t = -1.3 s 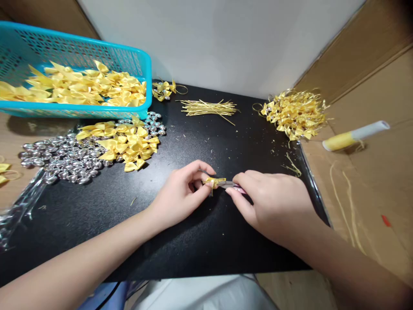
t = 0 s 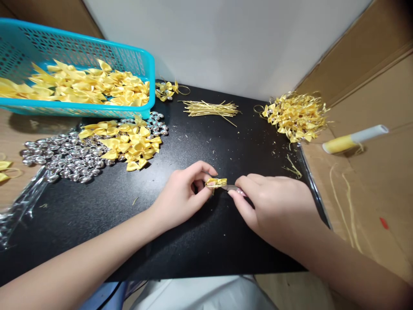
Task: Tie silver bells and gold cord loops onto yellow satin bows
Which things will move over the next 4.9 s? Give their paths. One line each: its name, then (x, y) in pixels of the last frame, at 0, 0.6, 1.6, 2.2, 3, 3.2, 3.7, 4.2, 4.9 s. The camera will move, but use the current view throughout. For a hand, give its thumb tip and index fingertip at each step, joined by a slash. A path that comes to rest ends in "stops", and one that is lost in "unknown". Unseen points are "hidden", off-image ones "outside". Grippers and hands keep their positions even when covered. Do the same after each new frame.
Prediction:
yellow satin bow with bell and gold loop: (217, 183) (216, 181) (216, 182) (214, 177) (217, 175) (219, 174) stops
pink thread snips: (235, 189) (236, 186) (235, 189) (227, 192) (235, 190) (236, 190) (237, 190) (241, 191) hidden
right hand: (239, 188)/(246, 197) (235, 185)/(239, 191) (235, 189)/(243, 195) (219, 191)/(214, 190) (227, 192)/(236, 197) (228, 192)/(236, 198) (229, 191)/(238, 199) (227, 188)/(233, 201) (227, 185)/(236, 204)

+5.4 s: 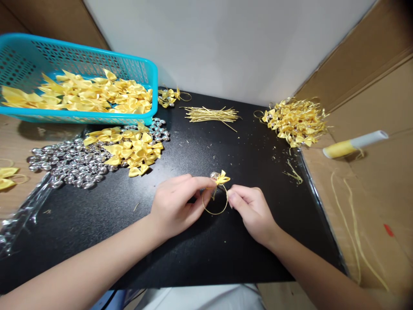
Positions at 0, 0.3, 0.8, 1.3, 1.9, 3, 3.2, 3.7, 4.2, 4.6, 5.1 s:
yellow satin bow with bell and gold loop: (221, 180) (220, 179) (221, 180) (221, 179) (221, 179) (220, 180) (221, 180) (219, 180) (217, 182) (218, 179) (191, 154)
pink thread snips: hidden hidden hidden hidden hidden hidden hidden hidden (232, 196) (235, 208) (275, 184)
short gold cord offcut: hidden hidden hidden hidden hidden hidden hidden hidden hidden (216, 195) (252, 174)
left hand: (209, 188)/(214, 190) (207, 187)/(213, 185) (210, 188)/(215, 188) (208, 187)/(214, 188) (209, 188)/(214, 189) (208, 189)/(213, 189) (209, 189)/(214, 190) (208, 188)/(211, 186) (219, 187)/(214, 182) (217, 185)/(212, 182) (194, 159)/(185, 155)
right hand: (226, 191)/(239, 211) (226, 190)/(240, 210) (226, 191)/(237, 210) (227, 191)/(238, 211) (226, 189)/(237, 211) (226, 191)/(236, 212) (227, 191)/(236, 212) (225, 192)/(237, 212) (211, 197)/(215, 194) (217, 205)/(217, 207) (253, 177)/(254, 181)

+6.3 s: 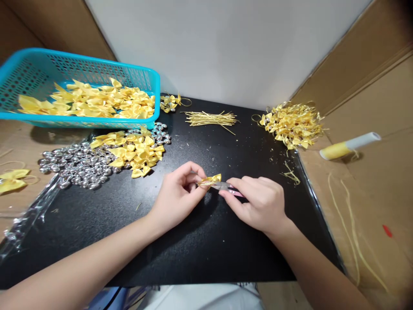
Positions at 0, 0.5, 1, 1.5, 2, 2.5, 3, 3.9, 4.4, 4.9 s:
yellow satin bow with bell and gold loop: (212, 180) (214, 182) (214, 183) (212, 179) (203, 165) (207, 167) (214, 179) (218, 186) stops
pink thread snips: (230, 188) (232, 187) (232, 188) (235, 194) (223, 192) (259, 180) (307, 152) (251, 187) (249, 199) (246, 195)
short gold cord offcut: hidden hidden hidden hidden hidden (231, 177) (242, 175) (265, 170) stops
left hand: (211, 182)/(203, 183) (211, 186)/(205, 187) (212, 186)/(205, 187) (213, 182)/(202, 179) (204, 166)/(191, 165) (206, 171)/(195, 168) (213, 183)/(209, 181) (218, 189)/(215, 182) (219, 188)/(214, 188) (219, 191)/(218, 190)
right hand: (223, 189)/(229, 184) (223, 187)/(230, 185) (224, 186)/(232, 192) (222, 198)/(233, 195) (211, 196)/(209, 182) (239, 169)/(236, 172) (288, 149)/(300, 163) (226, 184)/(224, 192) (229, 191)/(228, 191) (225, 189)/(223, 192)

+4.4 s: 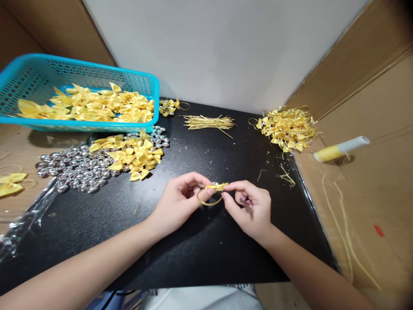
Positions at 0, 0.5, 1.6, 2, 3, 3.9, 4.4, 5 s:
pink thread snips: (246, 201) (242, 197) (235, 195) (239, 196) (242, 217) (233, 204) (234, 198) (227, 195)
left hand: (217, 191)/(212, 191) (217, 194)/(216, 193) (215, 195)/(216, 193) (210, 196)/(211, 203) (212, 197)/(210, 192) (209, 198)/(215, 200) (210, 195)/(206, 195) (212, 194)/(205, 196)
right hand: (226, 194)/(225, 194) (222, 192)/(221, 195) (218, 197)/(223, 196) (223, 190)/(221, 196) (224, 198)/(222, 201) (221, 196)/(221, 199) (239, 209)/(226, 199) (224, 196)/(222, 198)

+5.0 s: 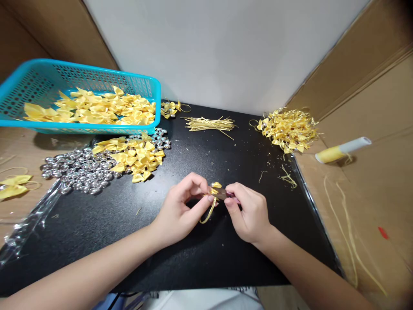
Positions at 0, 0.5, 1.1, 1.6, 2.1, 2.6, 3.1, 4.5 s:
pink thread snips: (228, 196) (229, 196) (242, 183) (235, 193) (235, 194) (235, 194) (235, 193) (232, 192)
left hand: (214, 196)/(207, 197) (213, 196)/(205, 199) (215, 190)/(205, 191) (219, 195)/(225, 186) (219, 199)/(226, 186) (218, 199)/(226, 184) (217, 199)/(223, 183) (219, 194)/(220, 181)
right hand: (226, 198)/(224, 199) (225, 195)/(226, 200) (244, 184)/(236, 189) (234, 196)/(233, 197) (227, 196)/(233, 194) (227, 194)/(233, 194) (227, 193)/(233, 192) (224, 190)/(230, 193)

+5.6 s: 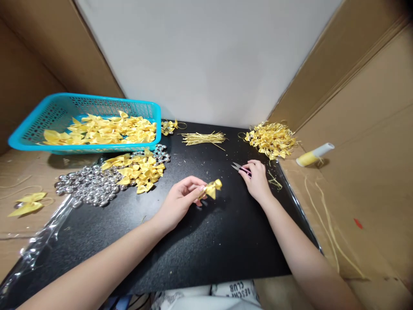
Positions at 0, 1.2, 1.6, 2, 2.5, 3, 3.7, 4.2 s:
left hand: (208, 186)/(205, 189) (202, 190)/(204, 190) (204, 189)/(205, 191) (203, 189)/(205, 191) (205, 197)/(210, 198) (155, 169)/(146, 164) (161, 177)/(156, 179) (185, 188)/(180, 186)
right hand: (241, 169)/(241, 169) (270, 116)/(272, 114) unknown

